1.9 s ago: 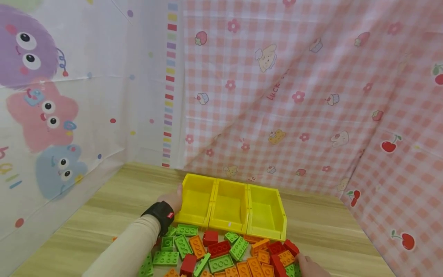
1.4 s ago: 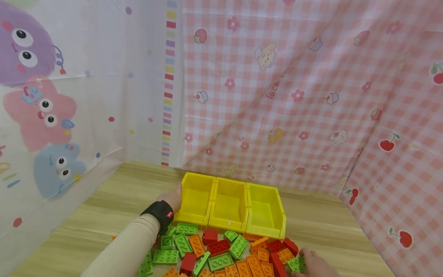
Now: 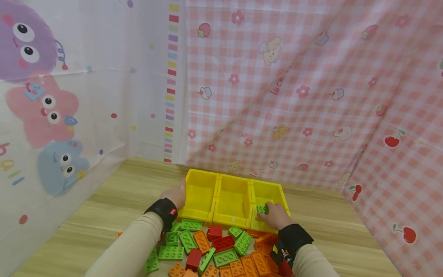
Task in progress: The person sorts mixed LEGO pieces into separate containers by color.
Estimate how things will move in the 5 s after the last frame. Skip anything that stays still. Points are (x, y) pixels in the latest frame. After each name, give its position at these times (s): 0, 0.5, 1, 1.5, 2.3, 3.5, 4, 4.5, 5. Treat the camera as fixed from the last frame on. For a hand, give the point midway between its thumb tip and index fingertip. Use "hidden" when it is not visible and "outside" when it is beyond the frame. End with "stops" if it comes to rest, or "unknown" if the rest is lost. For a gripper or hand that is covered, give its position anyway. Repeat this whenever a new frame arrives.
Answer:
green LEGO brick: hidden hidden hidden outside outside (262, 212) (259, 215) (260, 214) (263, 216)
right hand: (259, 207) (257, 213) (258, 211) (284, 240) outside (261, 207) (260, 209) (259, 211) (266, 220)

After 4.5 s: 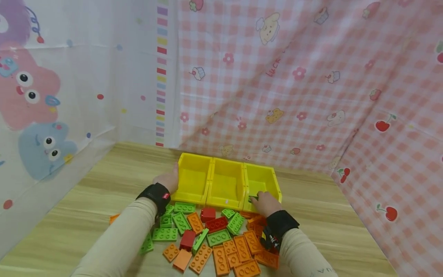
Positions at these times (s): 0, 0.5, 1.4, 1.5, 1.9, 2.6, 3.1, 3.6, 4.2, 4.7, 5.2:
green LEGO brick: (235, 223) (235, 223) (234, 224) (234, 225) (233, 225) (256, 196) (253, 194) (253, 196) stops
right hand: (252, 195) (258, 204) (233, 220) (231, 222) (229, 222) (253, 195) (248, 194) (247, 195) (251, 198) (241, 208) (231, 221)

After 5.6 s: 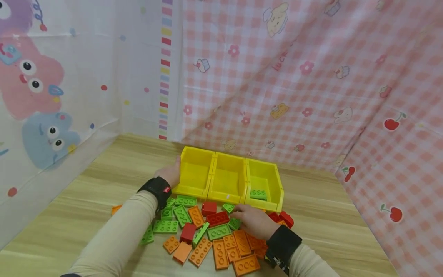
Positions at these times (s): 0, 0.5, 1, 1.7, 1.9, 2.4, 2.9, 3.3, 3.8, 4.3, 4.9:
green LEGO brick: (235, 223) (235, 223) (241, 209) (256, 193) (259, 187) (254, 182) (254, 183) (254, 187) (256, 190) stops
right hand: (233, 217) (233, 217) (240, 207) (255, 191) (258, 185) (254, 181) (252, 184) (250, 185) (252, 187) (242, 196) (220, 227)

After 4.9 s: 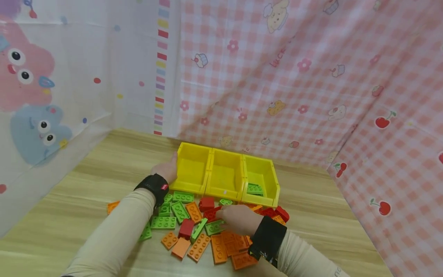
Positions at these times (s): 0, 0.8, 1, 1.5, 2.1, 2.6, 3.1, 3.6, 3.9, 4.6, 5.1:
green LEGO brick: (215, 227) (212, 227) (212, 227) (236, 210) (254, 189) (251, 178) (251, 182) (255, 185) stops
left hand: (176, 160) (176, 160) (177, 161) (176, 161) (176, 161) (175, 161) (176, 161) (176, 161) (176, 162) (176, 163) (159, 191)
right hand: (218, 223) (216, 224) (218, 223) (237, 210) (257, 189) (251, 179) (248, 181) (260, 177) (269, 178) stops

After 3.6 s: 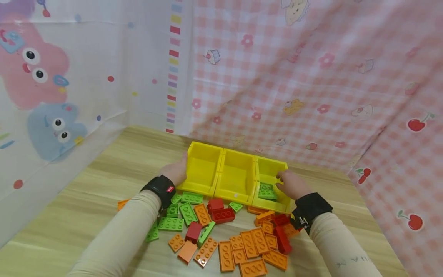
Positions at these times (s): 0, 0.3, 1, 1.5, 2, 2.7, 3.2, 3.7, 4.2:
green LEGO brick: (153, 232) (153, 232) (153, 232) (153, 232) (154, 235) (154, 239) (234, 215) (279, 188) hidden
left hand: (186, 161) (186, 161) (186, 163) (169, 191) (156, 216) (153, 223) (221, 208) (265, 184) unknown
right hand: (273, 180) (283, 182) (284, 180) stops

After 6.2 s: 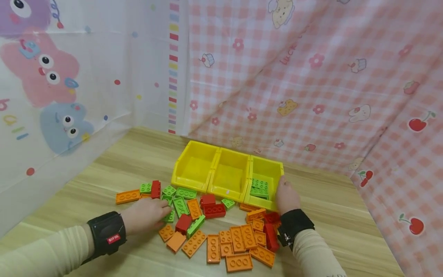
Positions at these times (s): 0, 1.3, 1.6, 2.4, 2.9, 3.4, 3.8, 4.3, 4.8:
green LEGO brick: (170, 216) (244, 214) (264, 200) (265, 193) (259, 192) stops
green LEGO brick: (196, 225) (196, 225) (196, 225) (196, 225) (196, 225) (196, 225) (195, 228) (197, 228) (229, 207)
left hand: (169, 215) (242, 212) (260, 197) (263, 189) (245, 191) (204, 214) (199, 225) (202, 226) (232, 207)

